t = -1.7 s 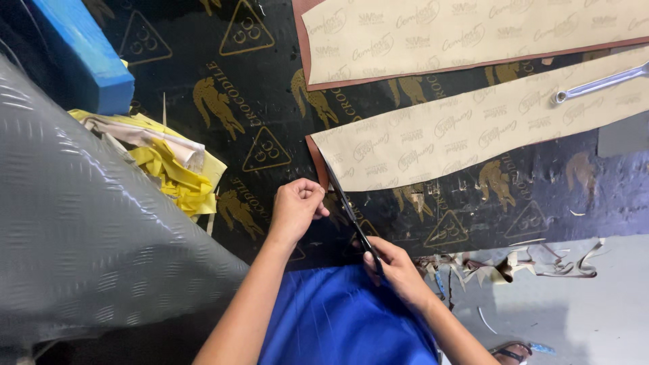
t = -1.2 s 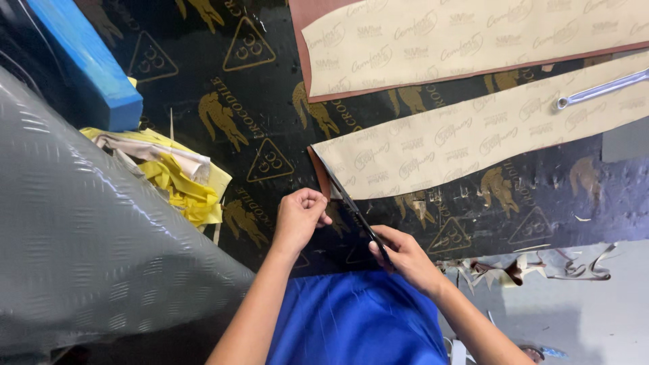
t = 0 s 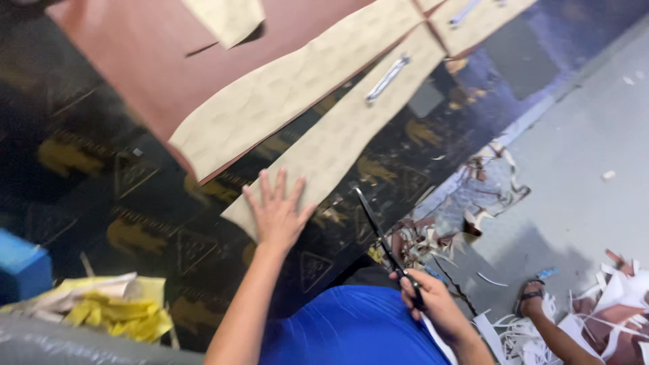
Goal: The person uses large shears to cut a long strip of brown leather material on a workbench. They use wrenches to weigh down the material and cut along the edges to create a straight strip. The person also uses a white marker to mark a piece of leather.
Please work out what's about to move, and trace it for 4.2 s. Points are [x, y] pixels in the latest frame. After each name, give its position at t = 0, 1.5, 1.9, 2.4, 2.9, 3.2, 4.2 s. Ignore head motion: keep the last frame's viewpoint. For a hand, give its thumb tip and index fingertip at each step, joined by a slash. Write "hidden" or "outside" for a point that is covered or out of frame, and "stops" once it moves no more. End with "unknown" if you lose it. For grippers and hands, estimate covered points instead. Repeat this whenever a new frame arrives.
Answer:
large black shears: [386, 248] [529, 86] [546, 94] [598, 66] [608, 40] [568, 70] [507, 120]
slim silver wrench: [387, 79] [432, 77] [486, 62] [525, 47] [517, 47] stops
left hand: [313, 206]/[302, 176] [394, 107]/[392, 102] [458, 85]/[452, 78] [512, 61]/[514, 49] [513, 81]/[510, 74] [480, 108]/[474, 103] [479, 85]/[471, 84]
right hand: [405, 281]/[393, 281] [517, 110]/[512, 110] [538, 119]/[532, 118] [602, 97]/[598, 91] [621, 62]/[609, 58] [606, 88]/[585, 89] [528, 137]/[510, 141]

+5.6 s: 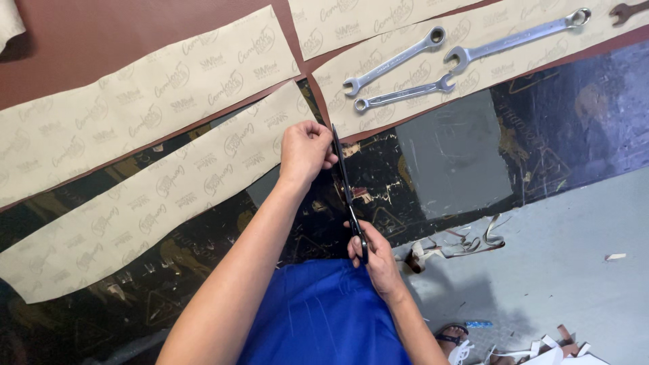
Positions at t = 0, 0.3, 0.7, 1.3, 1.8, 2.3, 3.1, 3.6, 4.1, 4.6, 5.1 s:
large black shears: [349, 198] [347, 198] [346, 191] [343, 178] [347, 159] [351, 151] [382, 246] [488, 224] [610, 186] outside outside
small rusty wrench: [634, 10] [634, 10] [634, 10] [634, 10] [634, 10] [634, 10] [634, 10] [634, 10] [634, 10] [634, 10] [625, 44]
left hand: [328, 132]/[330, 137] [328, 132]/[329, 136] [327, 128]/[326, 136] [320, 131]/[321, 139] [315, 131]/[316, 137] [314, 132]/[315, 138] [317, 174]/[315, 169] [407, 191]/[404, 183] [510, 208]/[506, 196] [645, 123]/outside [623, 52]/[632, 40]
right hand: [353, 236]/[344, 223] [351, 236]/[344, 224] [352, 228]/[343, 217] [350, 218]/[340, 206] [358, 197]/[347, 186] [365, 185]/[356, 174] [409, 289]/[398, 271] [526, 263]/[500, 253] outside/[625, 220] outside outside

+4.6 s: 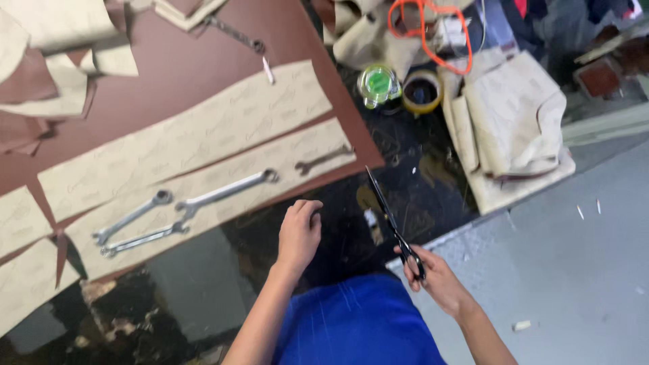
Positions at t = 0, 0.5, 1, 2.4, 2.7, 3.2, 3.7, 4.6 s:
large black shears: [391, 223] [385, 206] [378, 212] [364, 207] [364, 208] [362, 202] [360, 197] [354, 185]
small rusty wrench: [324, 159] [316, 160] [312, 150] stops
left hand: [316, 216]/[319, 207] [316, 166]/[318, 158] [328, 162]/[325, 128] [328, 168]/[324, 128] stops
right hand: [409, 260]/[394, 252] [404, 232]/[392, 229] [394, 239]/[382, 235] [375, 233]/[364, 227] [375, 234]/[365, 228] [371, 229]/[363, 224] [368, 220]/[360, 215] [361, 211]/[354, 206]

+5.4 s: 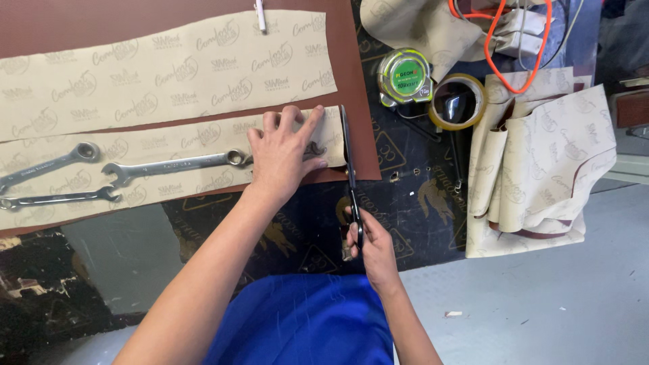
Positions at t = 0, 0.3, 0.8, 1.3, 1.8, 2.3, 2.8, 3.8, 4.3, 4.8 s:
large black shears: [352, 180] [382, 211] [443, 241] [480, 198] [488, 154] [478, 149] [473, 149] [440, 149] [414, 151] [399, 160]
long thin brown leather strip: hidden hidden hidden hidden hidden hidden [352, 174] [355, 172] [345, 170] [339, 178]
left hand: [322, 166]/[319, 108] [321, 164]/[327, 118] [392, 228]/[411, 198] [398, 244]/[399, 226] [393, 194]/[390, 190] [414, 197]/[407, 191] [415, 173]/[425, 176] [419, 173]/[428, 177] [417, 176]/[426, 182] [419, 185]/[428, 191]
right hand: [352, 223]/[347, 209] [381, 254]/[373, 239] [453, 287]/[440, 269] [536, 222]/[508, 214] [556, 154]/[526, 152] [540, 153]/[515, 154] [537, 148]/[511, 148] [495, 148]/[477, 152] [470, 147]/[452, 153] [449, 149]/[429, 154]

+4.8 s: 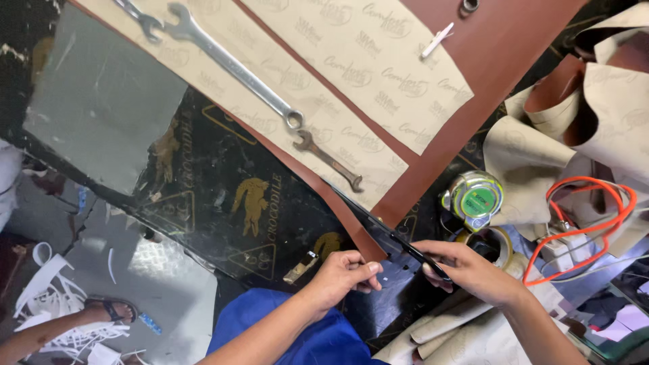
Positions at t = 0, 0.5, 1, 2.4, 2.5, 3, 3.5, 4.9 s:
large black shears: [381, 229] [378, 212] [362, 190] [330, 150] [328, 148] [335, 153] [313, 141] [272, 113]
long thin brown leather strip: [322, 191] [326, 186] [319, 181] [312, 182] [311, 180] [303, 165] [286, 155] [275, 141]
left hand: [377, 263]/[377, 271] [375, 269]/[375, 275] [372, 271]/[373, 278] [359, 280]/[353, 286] [358, 278]/[353, 284] [322, 213]/[311, 221] [246, 96]/[253, 107] [252, 130]/[253, 137]
right hand: [426, 264]/[405, 247] [415, 248]/[396, 234] [401, 226]/[382, 213] [360, 180]/[349, 169] [358, 180]/[347, 170] [368, 188]/[357, 174] [349, 174]/[334, 159] [311, 145]/[297, 134]

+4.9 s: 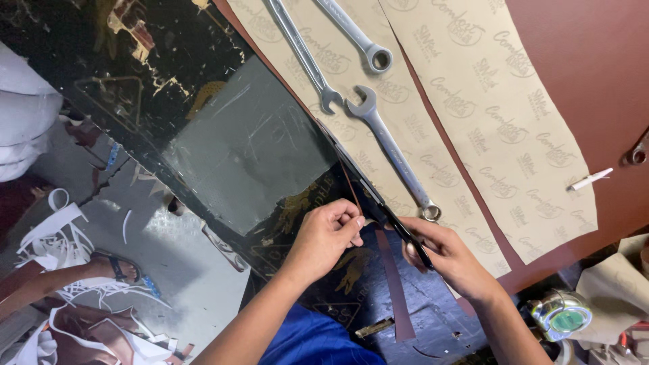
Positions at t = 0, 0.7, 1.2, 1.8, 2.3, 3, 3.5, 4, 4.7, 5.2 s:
large black shears: [376, 198] [371, 184] [359, 159] [349, 136] [336, 125] [313, 101] [293, 78] [276, 55] [342, 174] [389, 254]
long thin brown leather strip: [373, 225] [370, 223] [364, 215] [359, 220] [353, 220] [349, 221] [347, 221] [348, 223] hidden hidden
left hand: [364, 220]/[361, 225] [360, 221]/[356, 226] [356, 217]/[354, 220] [349, 219]/[348, 223] [347, 218]/[350, 220] [343, 221]/[345, 225] stops
right hand: [412, 246]/[394, 224] [405, 234]/[391, 212] [390, 205]/[375, 186] [378, 185]/[369, 168] [366, 170]/[355, 157] [345, 141]/[328, 131] [320, 118]/[304, 112] [305, 101]/[292, 89] [368, 225]/[354, 210] [377, 304]/[364, 277]

